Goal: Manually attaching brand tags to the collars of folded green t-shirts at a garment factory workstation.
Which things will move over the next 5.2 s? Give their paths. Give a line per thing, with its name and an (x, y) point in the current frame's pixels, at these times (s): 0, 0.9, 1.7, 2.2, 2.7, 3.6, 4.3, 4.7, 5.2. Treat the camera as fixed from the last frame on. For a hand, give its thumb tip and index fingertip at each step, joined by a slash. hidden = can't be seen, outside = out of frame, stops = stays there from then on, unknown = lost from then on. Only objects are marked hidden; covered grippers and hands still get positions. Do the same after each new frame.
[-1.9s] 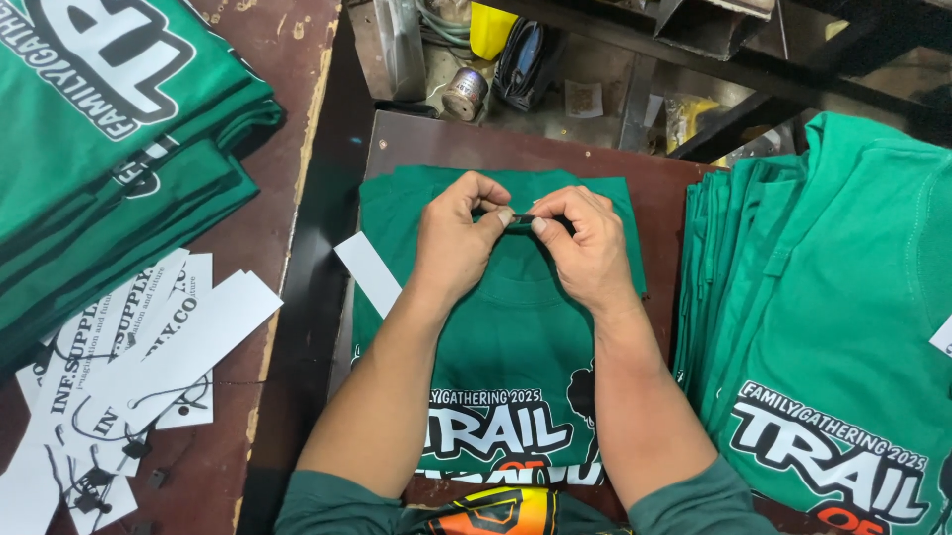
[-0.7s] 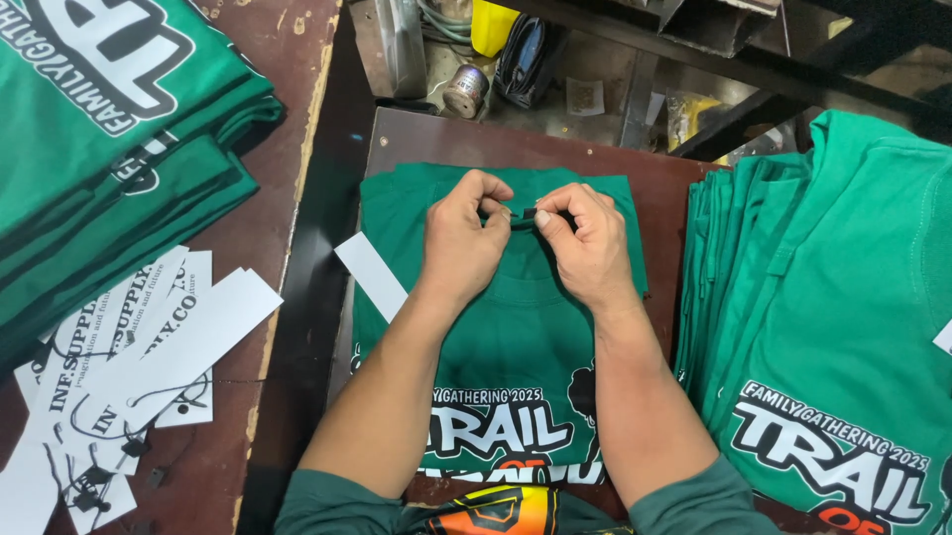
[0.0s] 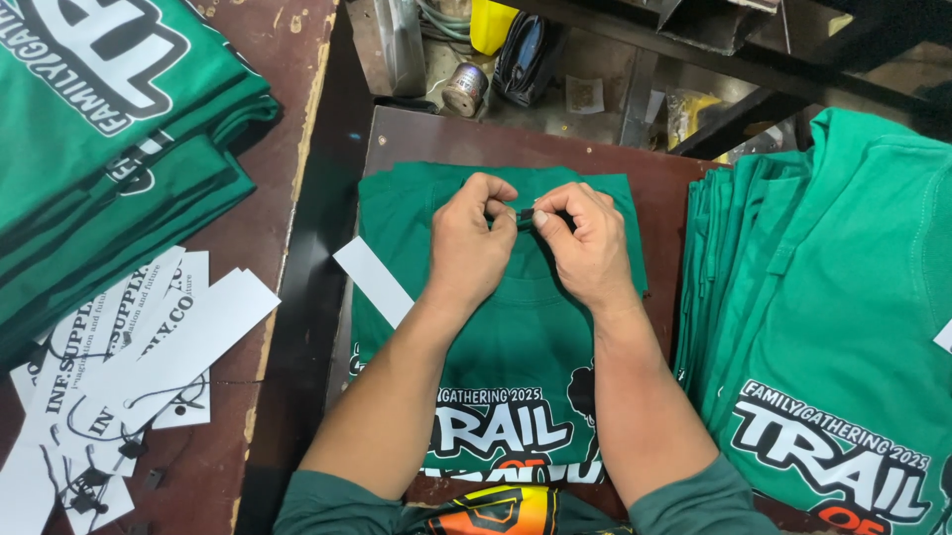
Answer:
left hand: (502, 217)/(511, 201) (505, 204)/(517, 198) (510, 221)/(509, 212) (515, 215)/(516, 214) (514, 216)/(514, 207) (521, 217)/(521, 215) (502, 206)/(511, 206) (508, 215)/(511, 218) (523, 212)/(524, 207)
right hand: (537, 211)/(542, 220) (535, 211)/(540, 218) (539, 208)/(542, 217) (539, 218)/(542, 205) (543, 213)/(546, 200) (540, 214)/(550, 203) (536, 214)/(536, 217) stops

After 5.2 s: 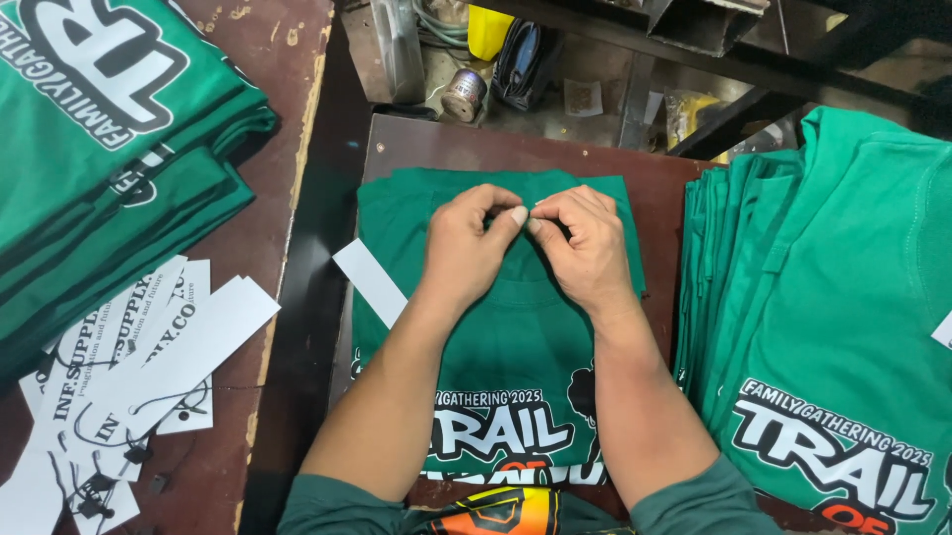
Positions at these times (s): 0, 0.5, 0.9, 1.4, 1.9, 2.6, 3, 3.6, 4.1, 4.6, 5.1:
white brand tag with black string: (373, 285) (373, 288) (371, 279) (376, 283) (375, 286) (377, 287) (377, 288) (375, 286) (396, 285) (396, 290) (479, 296)
left hand: (518, 215)/(520, 210) (517, 225)/(518, 219) (495, 204)/(502, 202) (512, 221)/(512, 223) (518, 221)/(520, 219) (518, 219)/(515, 223) (519, 219)/(516, 221) (519, 216)/(522, 216) (500, 207)/(502, 194) (497, 209)/(496, 192) (483, 168)/(487, 170)
right hand: (530, 219)/(534, 223) (526, 224)/(533, 226) (529, 219)/(534, 223) (530, 220)/(534, 222) (532, 218)/(535, 222) (534, 210)/(538, 221) (531, 214)/(534, 228) (548, 202)/(548, 222) (633, 189)/(624, 185) (662, 203)/(661, 203) (734, 293)/(717, 295)

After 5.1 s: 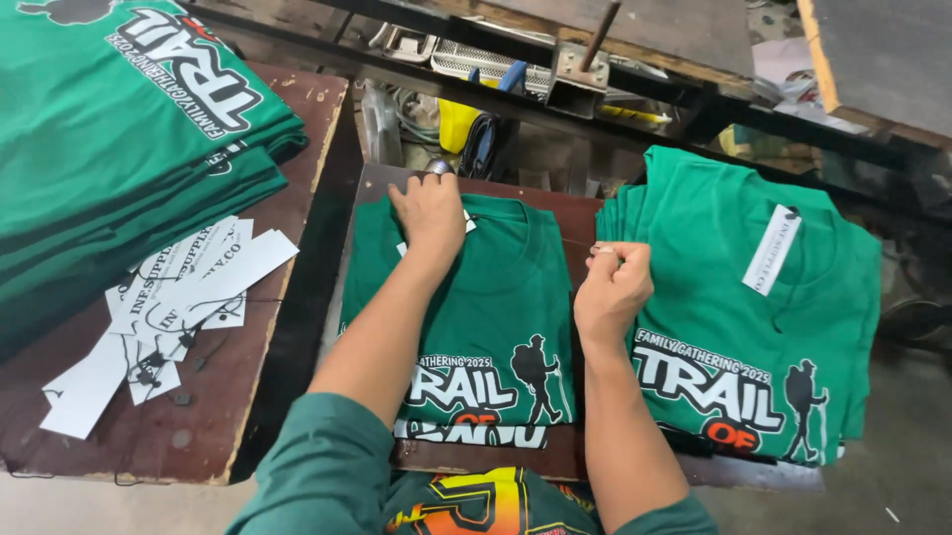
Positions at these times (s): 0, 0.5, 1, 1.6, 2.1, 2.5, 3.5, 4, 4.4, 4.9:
white brand tag with black string: (437, 236) (480, 265) (480, 265) (480, 265) (480, 265) (480, 265) (480, 265) (480, 265) (480, 265) (492, 256)
left hand: (445, 192)/(448, 193) (456, 200)/(443, 180) (497, 267)/(479, 233) (521, 434)/(517, 367) (516, 420)/(523, 371) (505, 389)/(506, 362) (504, 391)/(526, 344) (526, 413)/(557, 381) (475, 410)/(497, 385) (462, 480)/(448, 422)
right hand: (615, 256)/(604, 257) (626, 260)/(623, 269) (615, 286)/(610, 284) (551, 308)/(563, 319) (546, 377)/(550, 368) (601, 387)/(589, 348) (568, 323)/(553, 300) (529, 332)/(515, 315) (532, 342)/(523, 318) (543, 307)/(531, 274)

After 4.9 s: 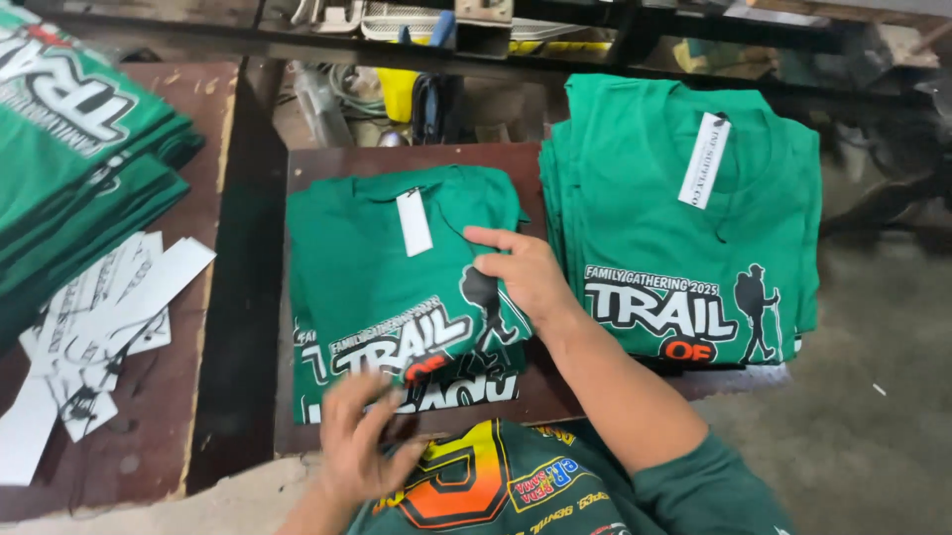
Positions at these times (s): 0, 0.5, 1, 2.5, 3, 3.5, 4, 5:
folded green t-shirt: (414, 276) (427, 282) (465, 239) (710, 223) stops
white brand tag with black string: (414, 223) (423, 215) (456, 180) (739, 161) (739, 161) (739, 161) (739, 161) hidden
left hand: (421, 445)/(398, 394) (304, 320)/(302, 308) (371, 189)/(361, 161) (672, 235)/(639, 170) (717, 163)/(678, 98) (674, 179)/(643, 113) (418, 209)/(371, 156) outside
right hand: (479, 264)/(465, 232) (503, 255)/(488, 223) (558, 223)/(540, 176) (902, 230)/(920, 194) (750, 168)/(767, 120) (746, 165)/(762, 125) (593, 127)/(589, 88) (183, 310)/(168, 269)

